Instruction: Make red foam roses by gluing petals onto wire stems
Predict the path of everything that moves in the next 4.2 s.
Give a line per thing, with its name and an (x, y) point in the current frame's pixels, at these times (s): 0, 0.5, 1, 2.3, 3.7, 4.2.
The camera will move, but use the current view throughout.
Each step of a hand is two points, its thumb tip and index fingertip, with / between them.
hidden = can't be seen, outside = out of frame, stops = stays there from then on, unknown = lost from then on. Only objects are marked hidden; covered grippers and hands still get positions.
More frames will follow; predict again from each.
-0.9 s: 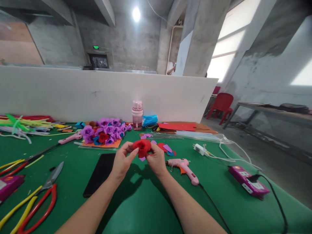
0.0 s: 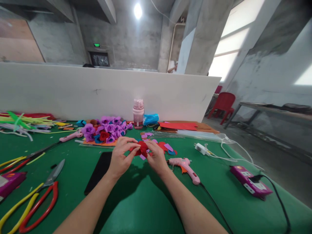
red foam rose: (142, 148) (142, 145) (140, 148) (136, 150) (138, 151) (137, 148)
left hand: (138, 147)/(141, 147) (132, 143)/(132, 142) (142, 151)/(140, 143) (136, 151)/(138, 146) (137, 151)/(140, 148) (138, 152)/(137, 151)
right hand: (144, 151)/(138, 145) (145, 150)/(140, 145) (141, 152)/(137, 147) (144, 148)/(142, 148) (148, 144)/(148, 149) (145, 145)/(146, 149)

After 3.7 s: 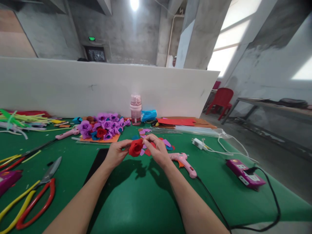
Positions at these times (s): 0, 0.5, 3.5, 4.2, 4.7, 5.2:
red foam rose: (136, 148) (135, 145) (108, 119) stops
left hand: (134, 147)/(138, 144) (135, 148)/(134, 147) (142, 147)/(148, 150) (169, 140)/(168, 143) (169, 135)/(170, 139) (149, 145)/(146, 147)

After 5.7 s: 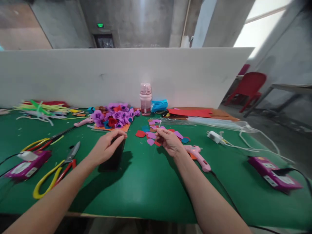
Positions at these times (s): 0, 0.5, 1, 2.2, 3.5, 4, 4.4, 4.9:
thin wire stem: (159, 128) (154, 136) (149, 139) (150, 137) (149, 137) (158, 133) (158, 131) (156, 133)
left hand: (125, 138)/(128, 140) (106, 146)/(110, 144) (121, 146)/(115, 136) (102, 159)/(108, 155) (108, 142)/(111, 146) (164, 133)/(162, 135) (160, 136)/(158, 139) (159, 135)/(158, 138)
right hand: (156, 129)/(155, 130) (153, 132)/(152, 134) (146, 137)/(145, 139) (149, 134)/(147, 136) (149, 134)/(147, 136) (158, 128)/(156, 129) stops

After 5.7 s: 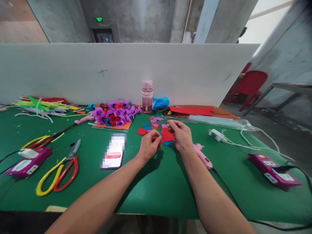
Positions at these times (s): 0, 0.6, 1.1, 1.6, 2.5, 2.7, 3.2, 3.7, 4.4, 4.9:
thin wire stem: (161, 135) (154, 124) (152, 129) (153, 129) (143, 122) (140, 120) (142, 120) (145, 123) stops
left hand: (163, 136)/(162, 138) (155, 127)/(155, 131) (154, 132)/(154, 137) (154, 133)/(154, 137) (142, 124)/(144, 127) (139, 123)/(141, 125) (141, 124)/(142, 126) (143, 125)/(144, 128) stops
right hand: (169, 121)/(169, 122) (186, 116)/(184, 118) (188, 129)/(186, 132) (170, 136)/(170, 135) (173, 125)/(172, 127) (165, 127)/(164, 130) (165, 130)/(164, 132) (160, 138)/(159, 138) (176, 134)/(172, 132) (181, 125)/(178, 125)

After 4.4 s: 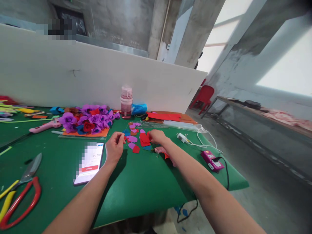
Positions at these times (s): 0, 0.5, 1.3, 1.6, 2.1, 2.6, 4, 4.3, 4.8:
thin wire stem: (124, 133) (124, 132) (125, 134) (125, 134) (123, 133) (123, 133) (127, 136) (133, 140) (146, 136)
red foam petal: hidden hidden hidden hidden hidden (142, 137) (135, 148) (136, 147) (144, 140)
red foam petal: (136, 150) (136, 150) (136, 150) (136, 150) (136, 150) (136, 150) (136, 150) (132, 151) (126, 154)
left hand: (124, 135)/(125, 138) (124, 135)/(125, 138) (125, 135)/(125, 138) (125, 135)/(125, 138) (122, 135)/(123, 137) (122, 135)/(124, 137) (127, 135)/(127, 138) (134, 140)/(133, 144) (125, 151)/(125, 152)
right hand: (153, 140)/(149, 138) (156, 132)/(154, 132) (159, 139)/(158, 140) (158, 135)/(156, 136) (143, 139)/(142, 140) (143, 146)/(141, 147) (134, 136)/(130, 136) (134, 139)/(132, 139) (147, 133)/(145, 136)

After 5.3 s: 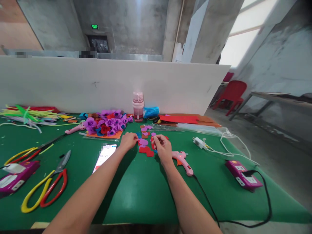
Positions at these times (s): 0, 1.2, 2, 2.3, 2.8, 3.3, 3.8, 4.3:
thin wire stem: (154, 138) (155, 139) (156, 139) (156, 139) (156, 139) (156, 139) (146, 149) (131, 133)
left hand: (137, 140)/(139, 141) (135, 137)/(136, 139) (131, 143)/(131, 143) (130, 140)/(130, 143) (138, 147)/(140, 149) (138, 155)/(148, 156) (143, 142)/(148, 142) (133, 139)/(133, 136)
right hand: (154, 137)/(153, 139) (155, 136)/(153, 139) (155, 136)/(153, 139) (156, 136)/(154, 138) (157, 136)/(155, 138) (158, 135)/(156, 138) (146, 141)/(144, 144) (158, 136)/(155, 137)

